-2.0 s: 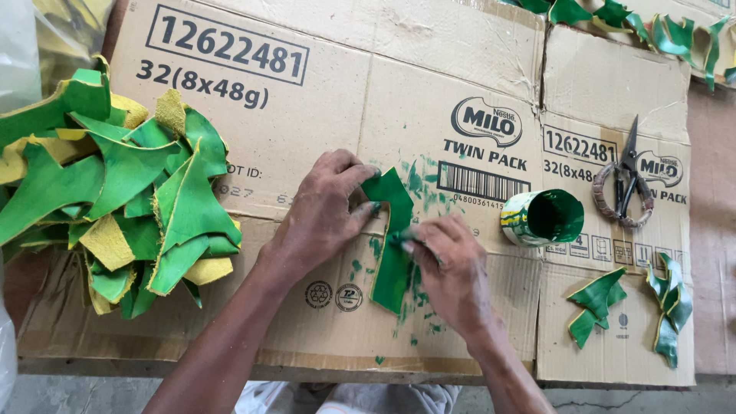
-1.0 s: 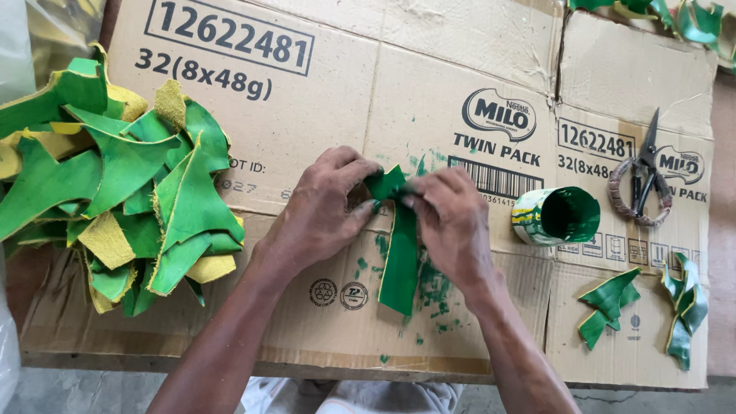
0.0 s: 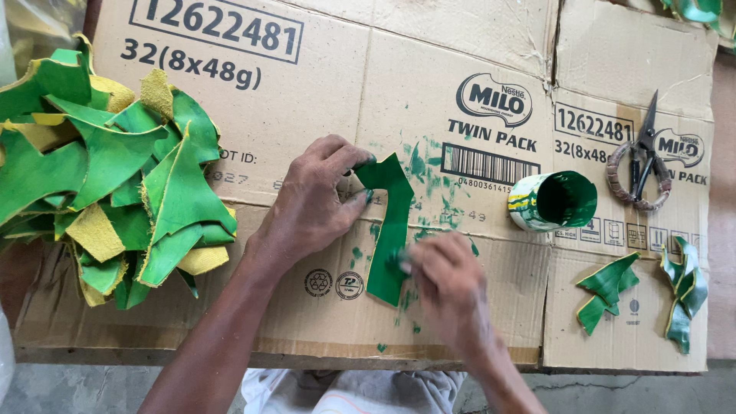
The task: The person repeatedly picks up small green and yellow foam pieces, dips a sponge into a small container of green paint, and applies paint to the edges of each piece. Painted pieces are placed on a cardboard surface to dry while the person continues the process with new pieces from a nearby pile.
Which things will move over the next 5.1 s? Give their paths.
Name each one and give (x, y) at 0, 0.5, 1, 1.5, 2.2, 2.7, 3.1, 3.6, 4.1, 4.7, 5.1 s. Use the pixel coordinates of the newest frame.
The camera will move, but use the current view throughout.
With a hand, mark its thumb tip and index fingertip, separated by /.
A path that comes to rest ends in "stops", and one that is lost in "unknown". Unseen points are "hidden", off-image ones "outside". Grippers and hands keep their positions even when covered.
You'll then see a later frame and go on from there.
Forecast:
small paint-soaked sponge dauber: (397, 260) (432, 199) (391, 288) (395, 329) (458, 118) outside outside (474, 7) (478, 4) (470, 40) (483, 45)
long hooked green foam strip: (394, 228) (397, 230) (396, 224) (393, 222) (407, 97) outside outside outside outside outside outside
left hand: (363, 197)/(370, 163) (365, 200)/(373, 162) (363, 198)/(369, 159) (365, 193)/(367, 150) (383, 91)/(370, 57) outside outside outside outside outside outside
right hand: (410, 264)/(405, 254) (436, 210)/(437, 196) (399, 296)/(391, 282) (404, 336)/(407, 321) (465, 129)/(472, 108) (490, 0)/outside outside (480, 11)/(484, 2) (486, 9)/outside (478, 45)/(479, 35) (494, 48)/(495, 40)

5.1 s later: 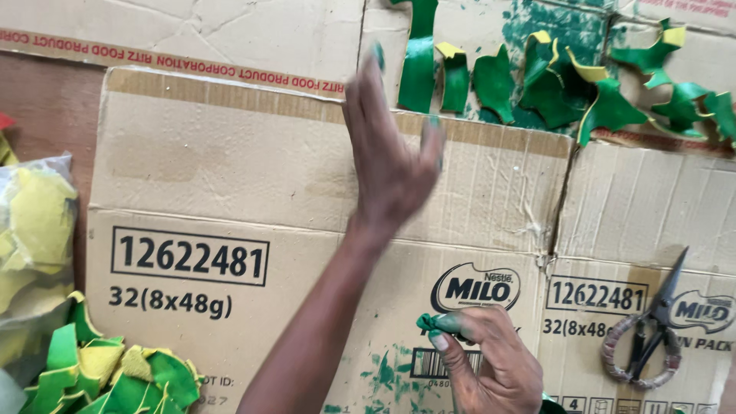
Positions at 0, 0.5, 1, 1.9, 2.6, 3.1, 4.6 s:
small paint-soaked sponge dauber: (429, 323) (404, 382) (394, 407) outside outside outside outside
small curled green and yellow foam piece: (135, 363) (135, 363) (135, 363) (206, 355) (378, 374) hidden (379, 395)
pointed triangular green foam piece: outside outside outside (186, 358) (344, 365) (249, 400) (249, 400)
elongated angular green foam piece: (177, 363) (177, 363) (177, 363) (232, 346) (339, 334) (248, 366) (248, 366)
left hand: (427, 122)/(371, 61) (377, 370)/(375, 330) outside outside/(184, 413) outside/(321, 408) (396, 378)/(408, 353) (363, 410)/(373, 407)
right hand: (438, 331)/(445, 315) (410, 391)/(420, 374) (402, 413)/(412, 409) outside outside outside outside

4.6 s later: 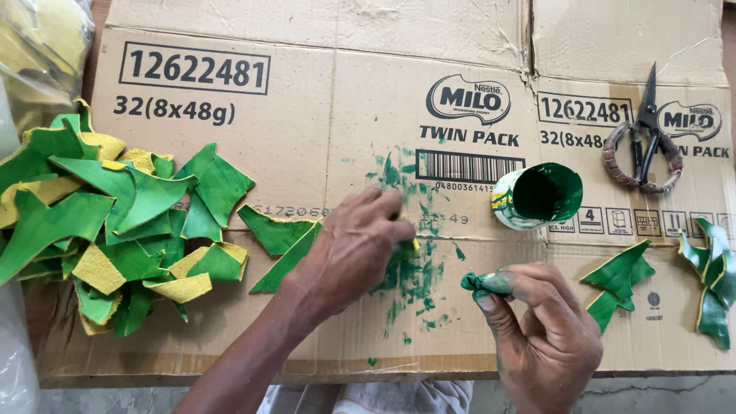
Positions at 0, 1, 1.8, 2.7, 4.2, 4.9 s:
small paint-soaked sponge dauber: (474, 283) (463, 279) (534, 214) hidden (419, 237) (408, 230)
small curled green and yellow foam piece: (405, 247) (389, 239) (415, 221) (424, 210) (402, 214) (396, 213)
left hand: (389, 236)/(400, 243) (362, 269)/(365, 254) (365, 230)/(399, 198) (384, 221)/(411, 189) (380, 229)/(397, 190) (362, 223)/(388, 202)
right hand: (481, 289)/(500, 275) (471, 286)/(486, 272) (549, 228)/(564, 203) (523, 187)/(523, 185) (430, 246)/(427, 230) (416, 230)/(411, 221)

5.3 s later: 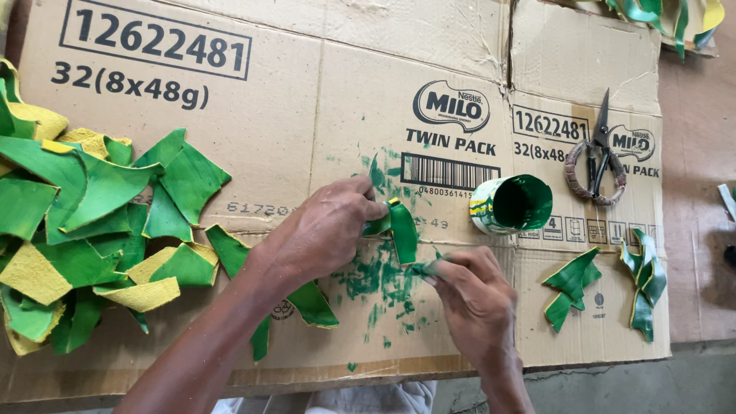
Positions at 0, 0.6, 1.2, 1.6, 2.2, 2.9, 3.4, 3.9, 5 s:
small paint-soaked sponge dauber: (420, 269) (395, 207) (362, 225) (386, 208) (403, 201) (424, 219) (437, 227) (435, 240) (465, 332)
small curled green and yellow foam piece: (401, 229) (377, 215) (370, 213) (372, 210) (390, 209) (419, 240) (430, 247) (427, 254) (429, 277)
left hand: (355, 219)/(385, 209) (351, 225)/(365, 203) (335, 216)/(364, 182) (352, 223)/(365, 192) (391, 230)/(386, 179) (411, 229)/(410, 198) (418, 230)/(418, 203) (420, 245)/(431, 210) (408, 274)/(438, 236)
right hand: (428, 276)/(431, 264) (395, 214)/(394, 203) (376, 235)/(363, 220) (391, 216)/(386, 202) (407, 210)/(404, 195) (427, 231)/(427, 213) (436, 237)/(440, 224) (440, 250)/(441, 236) (470, 340)/(485, 327)

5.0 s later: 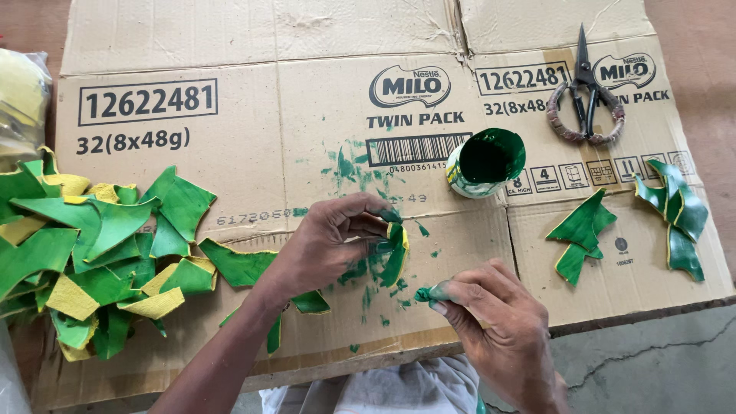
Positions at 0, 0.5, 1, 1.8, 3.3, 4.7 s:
small paint-soaked sponge dauber: (425, 296) (432, 283) (429, 266) (422, 271) (379, 198) (330, 12)
small curled green and yellow foam piece: (394, 252) (389, 254) (387, 257) (371, 255) (351, 216) outside
left hand: (375, 253)/(393, 212) (378, 245)/(387, 212) (375, 251)/(377, 217) (345, 264)/(363, 227) (336, 230)/(328, 171) outside
right hand: (436, 303)/(441, 286) (442, 293)/(448, 279) (437, 277)/(445, 263) (429, 281)/(433, 266) (389, 206)/(394, 186) (338, 15)/outside

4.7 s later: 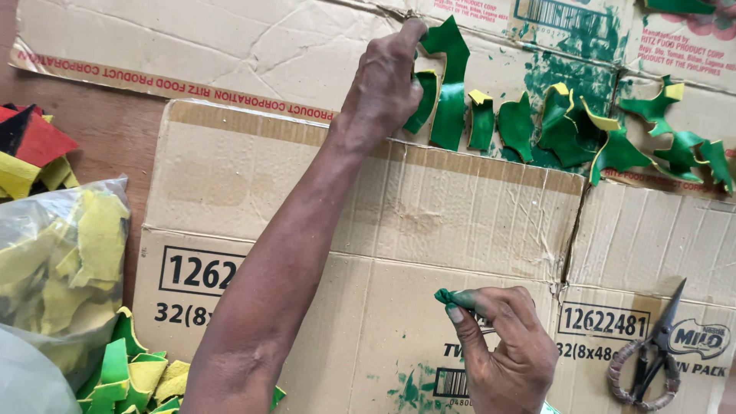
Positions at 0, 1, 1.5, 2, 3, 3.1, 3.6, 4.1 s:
small paint-soaked sponge dauber: (445, 297) (429, 379) outside outside outside outside outside outside
pointed triangular green foam piece: (284, 410) (284, 410) outside outside (418, 404) (419, 402) (417, 399) (418, 392)
left hand: (411, 75)/(421, 35) (348, 313)/(356, 286) outside outside outside outside outside outside
right hand: (452, 307)/(461, 295) (436, 386)/(446, 373) outside outside outside outside outside outside

